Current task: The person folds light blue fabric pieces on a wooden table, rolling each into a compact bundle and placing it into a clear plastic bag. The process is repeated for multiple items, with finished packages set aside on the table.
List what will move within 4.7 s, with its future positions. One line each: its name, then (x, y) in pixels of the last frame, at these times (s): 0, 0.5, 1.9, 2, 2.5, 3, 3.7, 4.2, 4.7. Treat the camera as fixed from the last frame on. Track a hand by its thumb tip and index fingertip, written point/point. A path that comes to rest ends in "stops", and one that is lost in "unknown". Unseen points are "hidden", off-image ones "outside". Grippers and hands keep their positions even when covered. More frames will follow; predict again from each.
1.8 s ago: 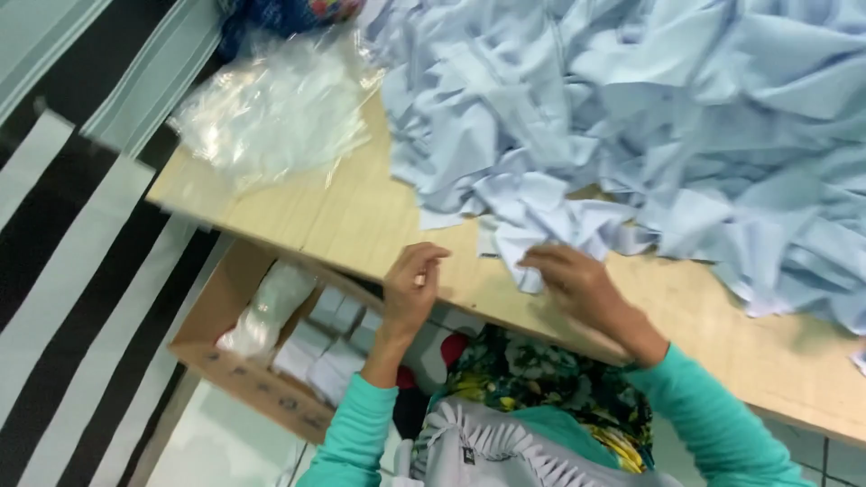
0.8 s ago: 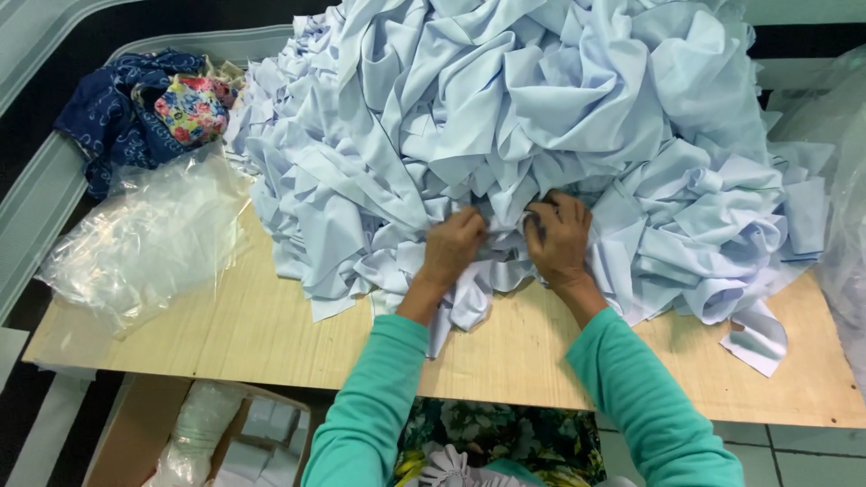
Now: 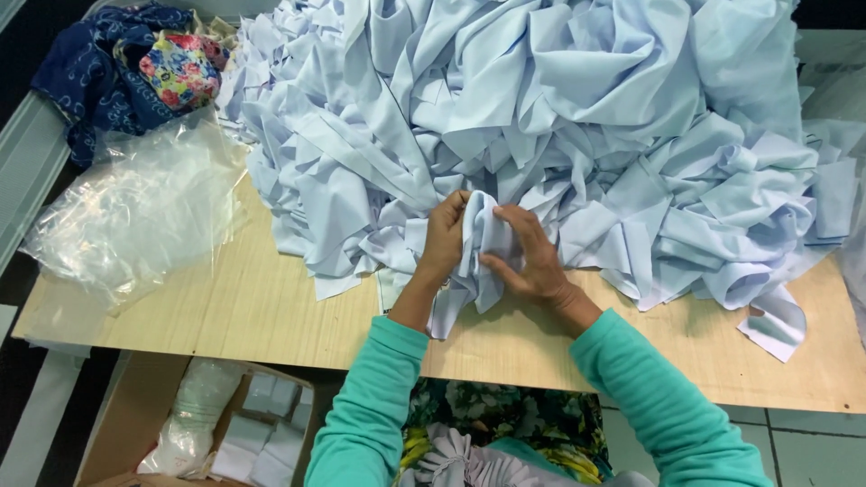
light blue fabric panel: (483, 241) (466, 233) (482, 225) (481, 212) (481, 199) (481, 188) (469, 183) (486, 188) (554, 174)
long light blue fabric strip: hidden hidden (486, 272) (504, 257) (504, 253) (529, 226) (578, 208) (527, 237) (527, 237)
left hand: (474, 203)/(482, 203) (415, 177)/(422, 173) (405, 209)/(402, 215) (403, 201)/(401, 204) (375, 174)/(376, 173) (367, 173)/(364, 164) (351, 174)/(355, 168) (379, 192)/(400, 187) (425, 203)/(439, 196)
right hand: (480, 259)/(497, 210) (574, 186)/(574, 168) (575, 197)/(571, 189) (579, 198)/(576, 179) (593, 177)/(605, 158) (620, 162)/(639, 148) (735, 159)/(748, 149) (590, 172)/(598, 154) (679, 154)/(672, 174)

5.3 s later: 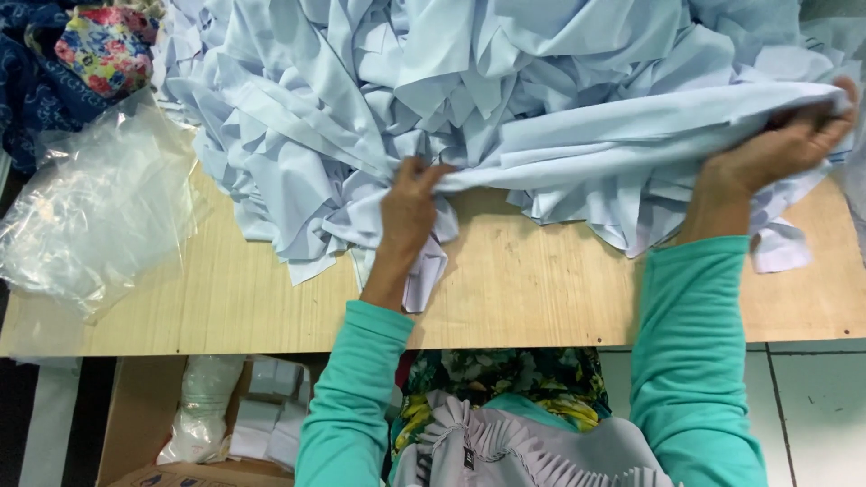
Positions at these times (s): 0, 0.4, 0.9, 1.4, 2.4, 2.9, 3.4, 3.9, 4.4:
long light blue fabric strip: (555, 172) (525, 175) (467, 153) (510, 174) (421, 146) (470, 170) (477, 162) (432, 166) hidden
left hand: (427, 182)/(451, 166) (359, 162)/(361, 143) (236, 178)/(186, 177) (466, 181)/(460, 169) (268, 167)/(267, 154) (364, 183)/(370, 146) (442, 183)/(445, 169) (370, 165)/(374, 139) (500, 215)/(512, 191)
right hand: (822, 101)/(849, 82) (810, 96)/(822, 74) (771, 94)/(793, 62) (541, 136)/(558, 98) (557, 133)/(558, 119) (574, 120)/(588, 78) (659, 87)/(650, 74) (693, 125)/(675, 104) outside

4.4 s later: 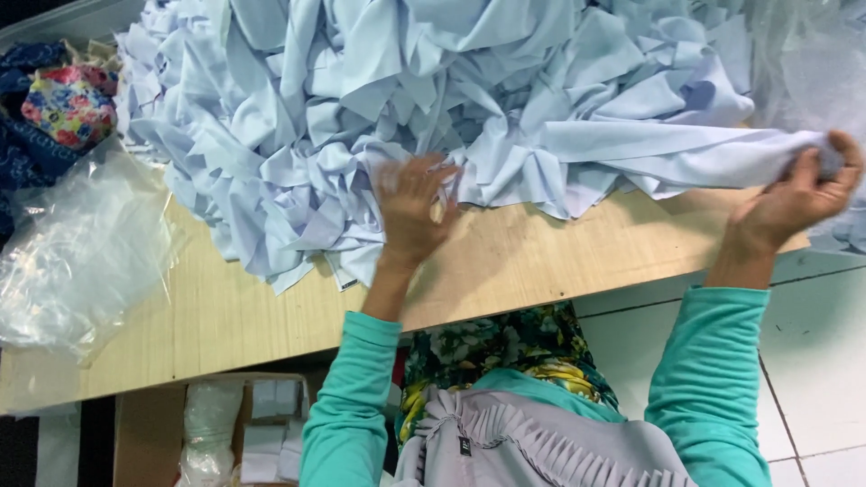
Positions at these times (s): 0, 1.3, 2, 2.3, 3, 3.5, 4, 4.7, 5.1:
light blue tapered fabric piece with dark edge: hidden (393, 190) (394, 200) (398, 201) (391, 228) (451, 256) (443, 252) (464, 227) (464, 227)
light blue fabric piece with curved edge: (690, 153) (638, 156) (592, 141) (611, 159) (640, 157) (640, 157) (640, 157) (661, 161) (666, 196)
left hand: (450, 193)/(454, 168) (285, 219)/(291, 206) (266, 237)/(261, 228) (273, 232)/(268, 232) (262, 289)/(246, 284) (291, 306)/(281, 291) (269, 299)/(263, 282) (472, 263)/(486, 248) (601, 287)/(590, 274)
right hand: (805, 152)/(833, 137) (559, 178)/(557, 168) (611, 118)/(613, 101) (662, 108)/(673, 88) (550, 155)/(548, 154) (582, 147)/(576, 150) (563, 177)/(558, 167) (671, 180)/(678, 190) (596, 269)/(603, 259)

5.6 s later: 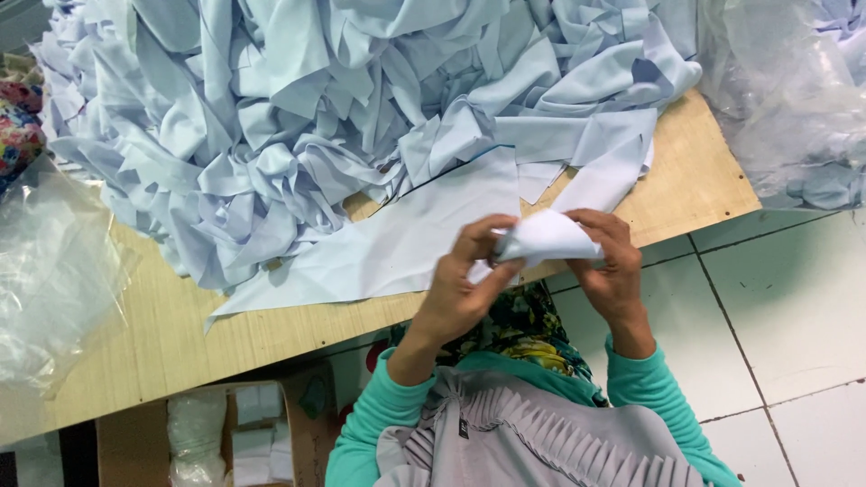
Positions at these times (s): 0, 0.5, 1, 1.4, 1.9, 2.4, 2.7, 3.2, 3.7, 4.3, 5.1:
light blue tapered fabric piece with dark edge: (413, 241) (413, 241) (413, 241) (413, 241) (413, 241) (413, 241) (413, 241) (413, 241) (413, 241) (441, 269) (466, 264)
light blue fabric piece with curved edge: (562, 230) (440, 279) (403, 281) (384, 285) (379, 282) (375, 261) (381, 255) stops
left hand: (522, 266)/(512, 216) (355, 268)/(341, 240) (329, 298)/(322, 262) (320, 310)/(306, 284) (308, 303)/(292, 277) (307, 290)/(285, 266) (310, 288)/(288, 265) (310, 287)/(287, 263) (311, 281)/(288, 260) (241, 307)/(212, 308) (330, 264)/(318, 265)
right hand: (558, 244)/(561, 228) (501, 231)/(497, 220) (487, 235)/(472, 211) (475, 229)/(464, 210) (480, 242)/(460, 210) (491, 191)/(482, 170) (493, 176)/(490, 156) (493, 159)/(492, 142) (495, 159)/(491, 146) (516, 147)/(511, 139) (520, 155)/(513, 151)

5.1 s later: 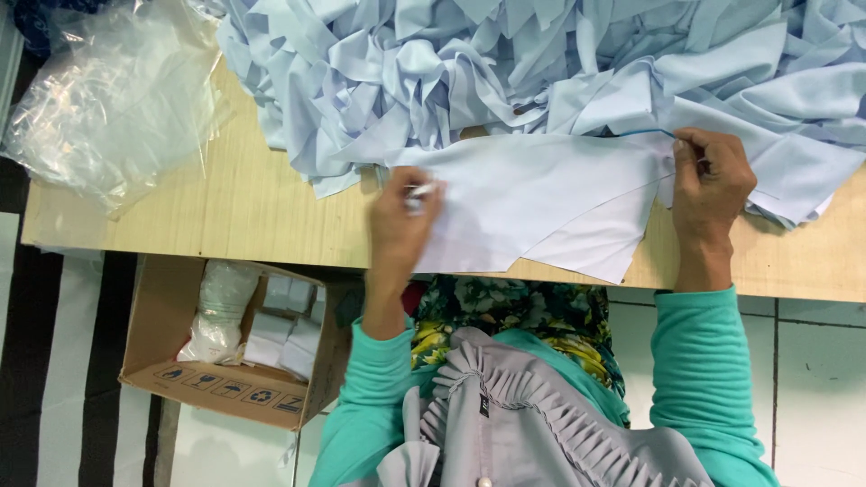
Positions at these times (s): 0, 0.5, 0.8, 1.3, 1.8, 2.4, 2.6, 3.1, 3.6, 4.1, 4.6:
light blue tapered fabric piece with dark edge: (589, 241) (589, 240) (571, 225) (559, 218) (545, 231) (517, 210) (518, 212) (522, 210) (512, 212) stops
light blue fabric piece with curved edge: (507, 193) (503, 190) (500, 191) (501, 191) (501, 219) (490, 213) (494, 214) (500, 213) (492, 214) stops
left hand: (442, 187)/(430, 184) (382, 220)/(393, 209) (384, 243)/(402, 225) (427, 265)/(432, 246) (424, 269)/(423, 262) (415, 198)/(419, 213) (417, 193)/(422, 208) (422, 243)/(424, 193) (413, 201)/(416, 187) (406, 244)/(384, 183) (394, 213)/(387, 183)
right hand: (684, 145)/(679, 138) (661, 157)/(657, 152) (563, 267)/(562, 241) (555, 249)/(560, 244) (568, 274)/(569, 269) (573, 211)/(571, 209) (583, 215)/(584, 197) (592, 227)/(589, 209) (572, 243)/(581, 199) (610, 201)/(599, 188) (617, 190)/(606, 180)

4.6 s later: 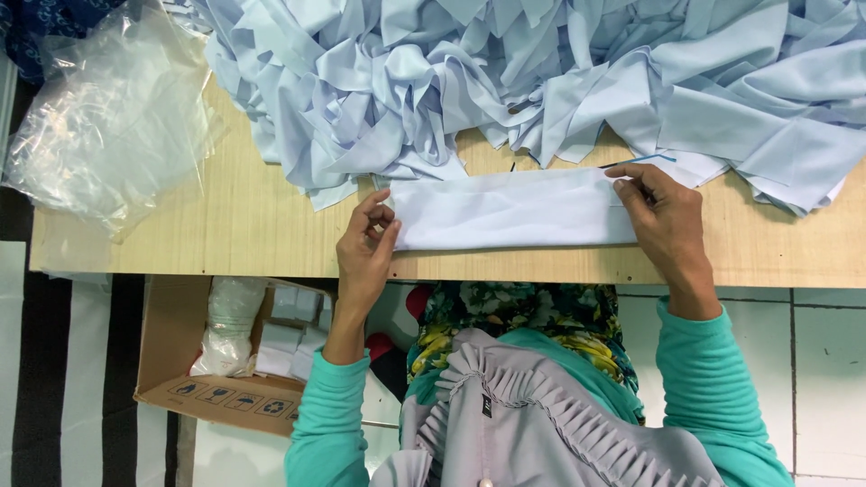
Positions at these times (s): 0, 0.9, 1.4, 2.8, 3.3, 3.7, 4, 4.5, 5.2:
left hand: (395, 223)/(385, 192) (517, 267)/(522, 233) (563, 270)/(552, 212) (603, 246)/(599, 187) (601, 244)/(597, 190) (605, 243)/(598, 188) (605, 243)/(598, 188) (606, 241)/(599, 182) (605, 246)/(594, 188)
right hand: (622, 185)/(610, 176) (625, 166)/(613, 159) (625, 157)/(620, 152) (632, 178)/(619, 172) (730, 165)/(720, 150) (668, 168)/(684, 164) (638, 181)/(662, 178) (644, 182)/(654, 156) (603, 178)/(611, 129)

